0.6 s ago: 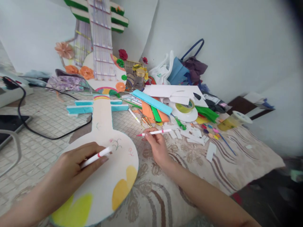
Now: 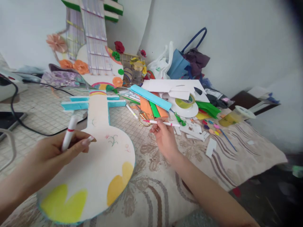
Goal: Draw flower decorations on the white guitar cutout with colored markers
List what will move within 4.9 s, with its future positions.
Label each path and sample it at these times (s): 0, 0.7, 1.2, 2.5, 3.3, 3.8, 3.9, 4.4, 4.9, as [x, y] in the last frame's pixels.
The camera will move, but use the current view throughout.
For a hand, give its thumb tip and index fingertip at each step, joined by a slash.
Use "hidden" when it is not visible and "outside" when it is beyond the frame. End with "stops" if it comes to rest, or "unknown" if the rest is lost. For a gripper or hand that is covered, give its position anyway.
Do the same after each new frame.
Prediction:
white marker with pink tip: [162, 123] [152, 128] [151, 128] [143, 129] [134, 139] [132, 142] [130, 143] [131, 149] [153, 120]
white marker with yellow tip and red band: [78, 149] [67, 140] [78, 145] [76, 146] [81, 141] [83, 144] [84, 145] [90, 158] [83, 146]
white cap of pink marker: hidden [91, 145] [95, 149] [97, 152] [99, 150] [99, 153] [99, 154] [103, 162] [140, 110]
right hand: [157, 121]/[158, 123] [146, 126]/[144, 128] [145, 125]/[144, 128] [151, 126]/[147, 128] [139, 132]/[135, 139] [136, 135]/[131, 143] [135, 136]/[129, 144] [131, 144]/[127, 152] [154, 120]/[151, 118]

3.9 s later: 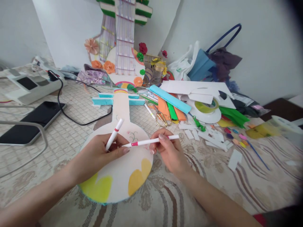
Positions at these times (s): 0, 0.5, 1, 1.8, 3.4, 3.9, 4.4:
white marker with pink tip: [154, 141] [154, 146] [176, 121] [156, 111] stops
white marker with yellow tip and red band: [114, 136] [118, 148] [115, 137] [117, 140] [179, 121] [175, 145] [171, 145]
white cap of pink marker: [127, 146] [132, 154] [164, 110] [151, 104] stops
white cap of yellow marker: hidden hidden [109, 154] [108, 161] hidden [128, 179] [128, 179]
left hand: [131, 149]/[129, 151] [134, 154]/[132, 160] [122, 133]/[130, 139] [123, 139]/[132, 135] unknown
right hand: [160, 134]/[154, 141] [156, 141]/[151, 148] [177, 121]/[173, 119] [161, 116]/[156, 111] [178, 113]/[168, 117] [158, 144]/[156, 144] [155, 145]/[154, 146]

